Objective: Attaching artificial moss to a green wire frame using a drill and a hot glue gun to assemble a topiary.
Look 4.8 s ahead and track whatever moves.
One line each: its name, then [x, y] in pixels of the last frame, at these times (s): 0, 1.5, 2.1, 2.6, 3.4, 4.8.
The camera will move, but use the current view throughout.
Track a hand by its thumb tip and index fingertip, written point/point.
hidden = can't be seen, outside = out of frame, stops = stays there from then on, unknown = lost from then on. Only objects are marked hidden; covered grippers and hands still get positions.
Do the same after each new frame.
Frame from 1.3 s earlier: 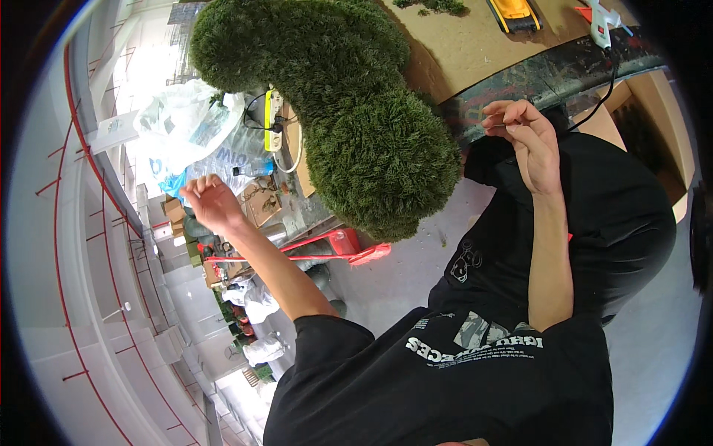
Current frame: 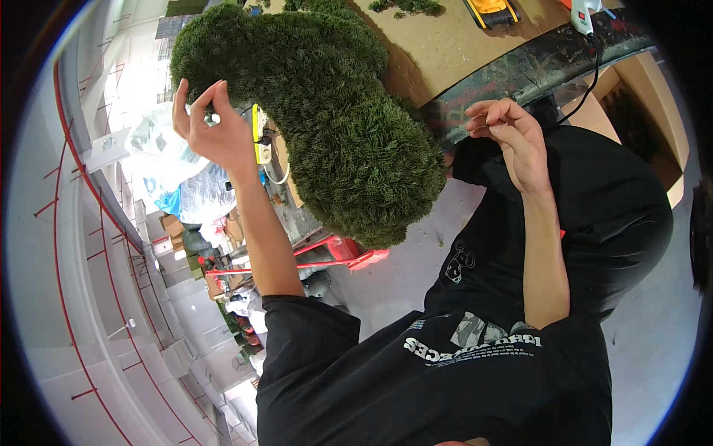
left hand: [225, 83]/[224, 84] [216, 69]/[210, 67] [157, 152]/[169, 155] [206, 121]/[175, 114] [233, 78]/[183, 73] [194, 78]/[176, 61]

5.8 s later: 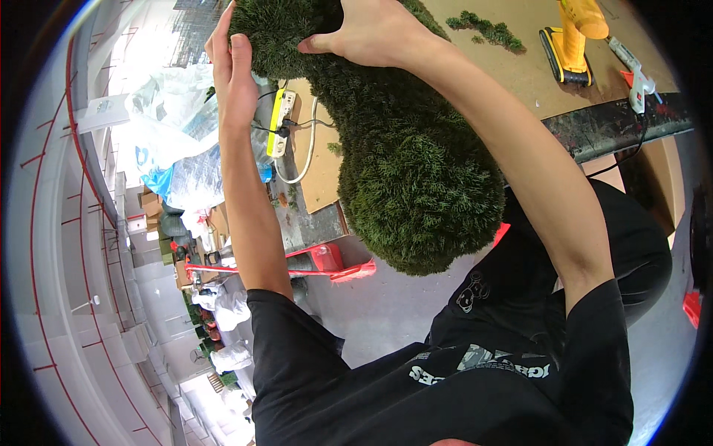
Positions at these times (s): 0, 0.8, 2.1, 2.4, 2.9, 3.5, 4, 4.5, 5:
left hand: [242, 31]/[230, 5] [265, 26]/outside [262, 31]/outside [265, 31]/outside [263, 31]/outside [259, 42]/[235, 4] [253, 32]/[236, 6] [256, 39]/[249, 28] [245, 30]/[242, 30]
right hand: [313, 40]/outside [498, 48]/[494, 22] unknown

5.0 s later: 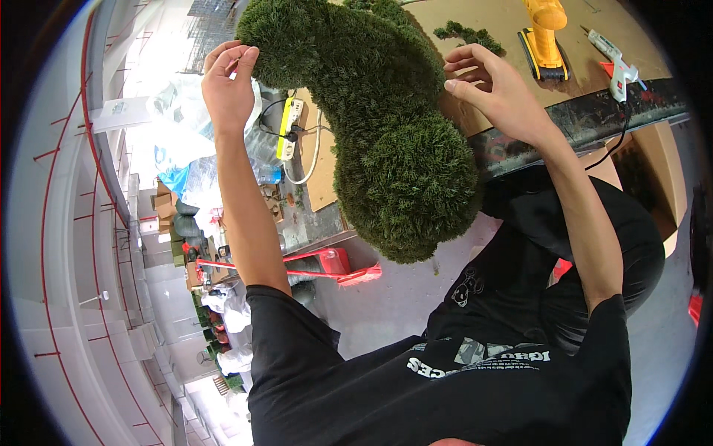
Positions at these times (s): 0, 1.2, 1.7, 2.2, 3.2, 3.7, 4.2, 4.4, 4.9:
green moss-covered animal topiary: [379, 106] [379, 106] [378, 91] [380, 113] [398, 169] [398, 171] [393, 187] [386, 203] [383, 196]
left hand: [254, 48]/[251, 47] [236, 9]/[218, 0] outside [251, 2]/outside [243, 57]/[255, 35] [248, 83]/[249, 51] [279, 119]/[251, 64] [277, 120]/[250, 63] [274, 122]/[253, 64]
right hand: [448, 83]/[447, 62] [448, 91]/[450, 69] [438, 97]/[446, 74] [415, 140]/[432, 125] [428, 195]/[482, 185] [444, 195]/[491, 183] [373, 146]/[353, 114] [347, 164]/[317, 121] [327, 152]/[320, 115]

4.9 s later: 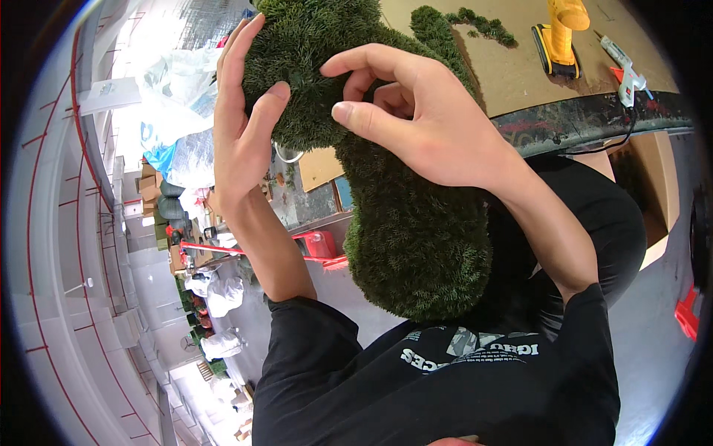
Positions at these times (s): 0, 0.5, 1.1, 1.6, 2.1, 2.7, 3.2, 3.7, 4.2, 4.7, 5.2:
green moss-covered animal topiary: [390, 176] [387, 179] [383, 180] [386, 175] [382, 187] [388, 171] [388, 168] [385, 171] [390, 161] [402, 147] [407, 145]
yellow cordless drill: [563, 31] [563, 31] [563, 31] [563, 31] [563, 31] [563, 31] [563, 31] [563, 31] [563, 31] [563, 31] [556, 3]
left hand: [278, 89]/[261, 25] [276, 89]/[260, 21] [299, 80]/[264, 26] [281, 90]/[262, 28] [290, 73]/[262, 26] [281, 76]/[261, 29] [276, 83]/[295, 75] [277, 81]/[288, 63] [282, 77]/[288, 61] [292, 86]/[291, 69] [302, 78]/[301, 65]
right hand: [341, 122]/[333, 83] [338, 103]/[316, 74] [347, 125]/[327, 103] [346, 103]/[323, 76] [347, 132]/[307, 101] [351, 100]/[306, 78] [354, 93]/[315, 75] [355, 103]/[314, 83] [378, 110]/[346, 78] [588, 86]/[599, 53] [534, 10]/[543, 7]

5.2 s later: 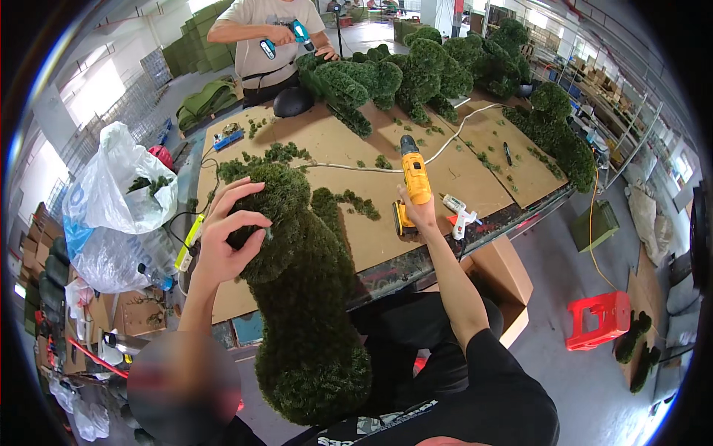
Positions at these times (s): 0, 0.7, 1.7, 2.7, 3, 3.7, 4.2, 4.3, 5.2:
green moss-covered animal topiary: [301, 292] [287, 297] [280, 297] [284, 292] [279, 292] [275, 291] [284, 289] [289, 289] [309, 291]
yellow cordless drill: [413, 184] [422, 218] [349, 253] [326, 262] [326, 256] [315, 245] [477, 218] [477, 201] [434, 209]
left hand: [258, 232]/[263, 224] [266, 233]/[270, 224] [261, 229]/[268, 218] [255, 221]/[265, 213] [253, 220]/[264, 212] [255, 219]/[267, 210] [254, 218]/[268, 209] [250, 218]/[263, 209] [241, 217]/[251, 206]
right hand: [397, 189]/[405, 184] [445, 232]/[437, 213] [420, 272]/[397, 251] [374, 283]/[364, 242] [363, 278]/[349, 240] [348, 276]/[326, 235] [434, 203]/[421, 188] [469, 224]/[458, 209] [413, 212]/[422, 199]

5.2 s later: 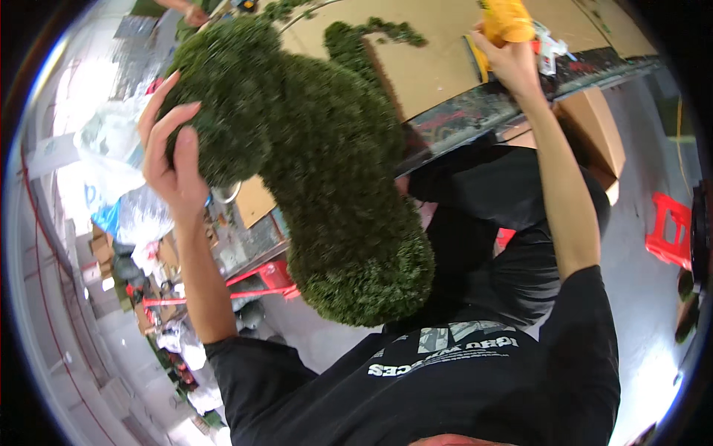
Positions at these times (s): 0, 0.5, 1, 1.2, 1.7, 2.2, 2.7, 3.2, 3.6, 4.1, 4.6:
green moss-covered animal topiary: [323, 173] [306, 181] [306, 180] [306, 179] [312, 176] [308, 181] [305, 183] [305, 179] [310, 181] [312, 179] [317, 171]
left hand: [188, 124]/[197, 103] [190, 128]/[197, 106] [194, 127]/[198, 106] [190, 124]/[201, 106] [191, 120]/[209, 96] [193, 118]/[203, 90] [195, 118]/[209, 89] [189, 121]/[204, 93] [194, 118]/[212, 93] [192, 119]/[222, 94] [186, 122]/[211, 100]
right hand: [471, 32]/[481, 15] [323, 110]/[365, 101] [223, 105]/[267, 87] [225, 104]/[267, 88] [230, 98]/[253, 78] [237, 113]/[233, 106] [265, 114]/[260, 104] [380, 107]/[340, 88] [266, 118]/[242, 115] [277, 119]/[247, 113] [439, 168]/[429, 126]

